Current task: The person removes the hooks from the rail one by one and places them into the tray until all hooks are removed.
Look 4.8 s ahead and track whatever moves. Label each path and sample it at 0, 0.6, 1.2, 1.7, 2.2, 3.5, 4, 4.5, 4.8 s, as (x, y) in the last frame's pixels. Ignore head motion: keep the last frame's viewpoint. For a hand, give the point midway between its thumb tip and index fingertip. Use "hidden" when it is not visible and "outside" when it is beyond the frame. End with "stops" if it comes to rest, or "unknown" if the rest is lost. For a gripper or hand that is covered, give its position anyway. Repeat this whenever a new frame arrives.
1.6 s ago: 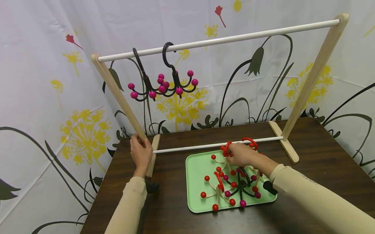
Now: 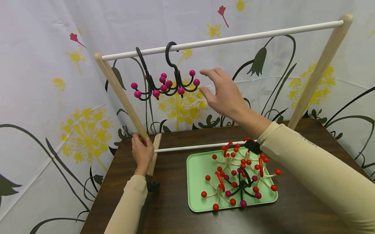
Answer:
black hook with magenta balls: (178, 77) (174, 78) (181, 78) (186, 70) (198, 66) (198, 148) (205, 156) (207, 161) (208, 161)
right hand: (192, 83) (167, 77) (174, 80) (179, 71) (189, 63) (190, 145) (196, 153) (197, 156) (199, 158)

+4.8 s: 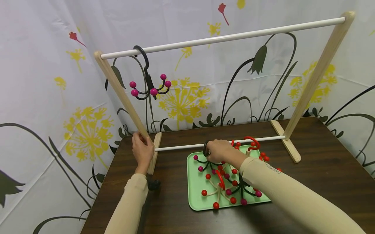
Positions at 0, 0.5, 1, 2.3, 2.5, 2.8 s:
black hook with magenta balls: (148, 80) (148, 80) (148, 80) (184, 76) (188, 75) (189, 74)
right hand: (199, 157) (203, 156) (196, 126) (179, 85) (185, 82) (180, 73)

